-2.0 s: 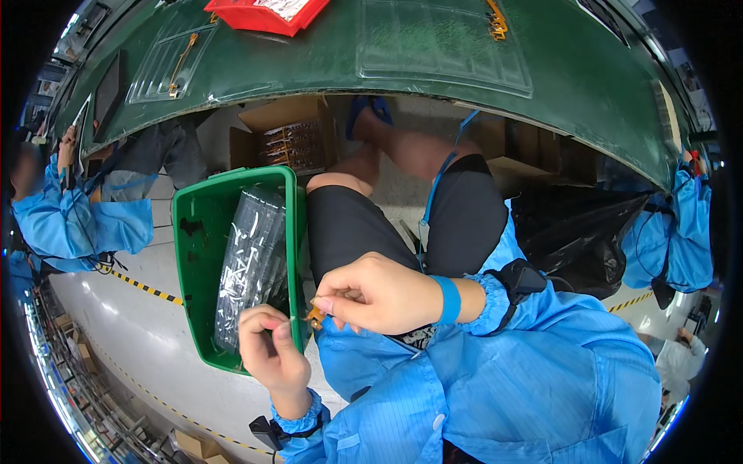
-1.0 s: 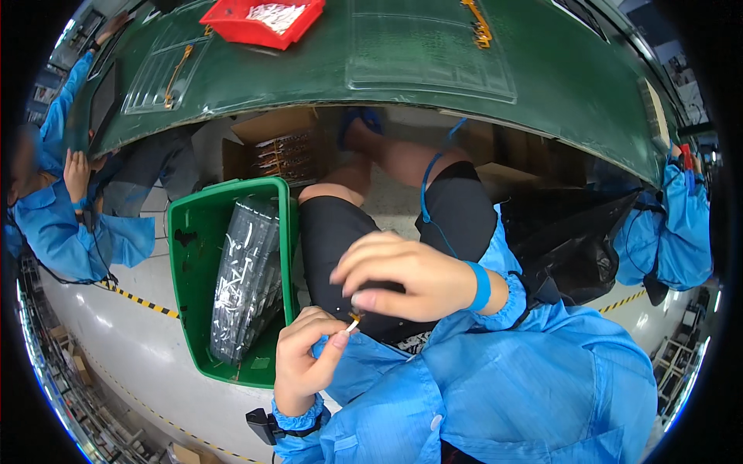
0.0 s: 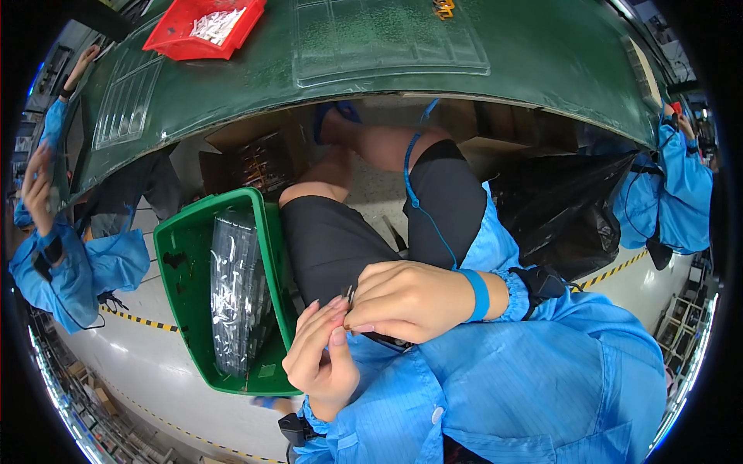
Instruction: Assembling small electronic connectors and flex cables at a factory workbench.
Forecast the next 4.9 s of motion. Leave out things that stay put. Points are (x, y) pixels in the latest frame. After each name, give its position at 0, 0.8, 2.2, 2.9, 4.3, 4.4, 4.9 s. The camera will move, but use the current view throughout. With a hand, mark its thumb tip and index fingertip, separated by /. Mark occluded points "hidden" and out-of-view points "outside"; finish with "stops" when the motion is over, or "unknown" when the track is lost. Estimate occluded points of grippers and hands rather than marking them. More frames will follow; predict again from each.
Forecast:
orange flex cable: (347, 311) (317, 326) (330, 333) (325, 344) (333, 321) (333, 321) (335, 328)
left hand: (337, 326)/(339, 311) (217, 355)/(203, 343) (326, 343)/(320, 338) (250, 333)/(255, 330) (322, 329)/(324, 322) stops
right hand: (366, 336)/(363, 327) (348, 327)/(329, 331) (355, 349)/(349, 339) (354, 348)/(347, 340) (347, 333)/(354, 333) (347, 334)/(358, 330) (351, 335)/(351, 335)

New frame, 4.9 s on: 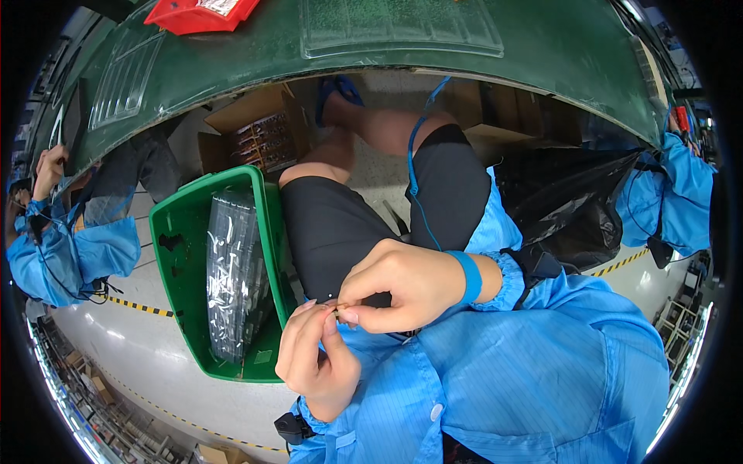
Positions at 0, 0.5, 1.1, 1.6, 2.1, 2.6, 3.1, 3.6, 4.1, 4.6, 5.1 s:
orange flex cable: (338, 311) (336, 300) (331, 312) (335, 319) (337, 316) (340, 323) (350, 334) (341, 304) (326, 247) (328, 232) (124, 209)
left hand: (323, 313)/(326, 304) (322, 304)/(324, 296) (323, 315)/(320, 305) (334, 324)/(330, 317) (336, 322)/(330, 310) (335, 325)/(334, 312) (342, 335)/(338, 320) (254, 318)/(262, 313) (238, 337)/(240, 348) (281, 279)/(304, 253) (127, 200)/(136, 192)
right hand: (354, 320)/(354, 319) (349, 313)/(352, 313) (355, 322)/(353, 311) (370, 322)/(370, 314) (365, 326)/(362, 314) (372, 328)/(363, 314) (380, 331)/(377, 318) (363, 309)/(344, 314) (330, 248)/(313, 264) (338, 241)/(311, 241) (287, 258)/(258, 234)

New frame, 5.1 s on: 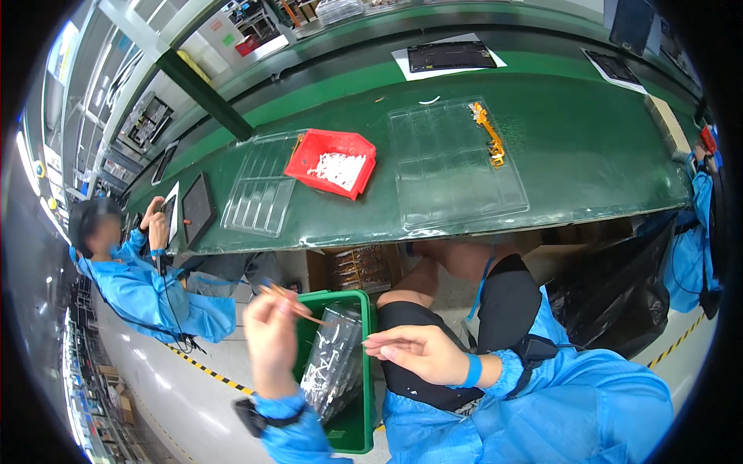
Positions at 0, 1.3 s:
orange flex cable: (296, 307) (282, 203)
left hand: (285, 300)/(290, 296) (235, 179)/(235, 174)
right hand: (388, 351)/(371, 336) (475, 318)/(468, 317)

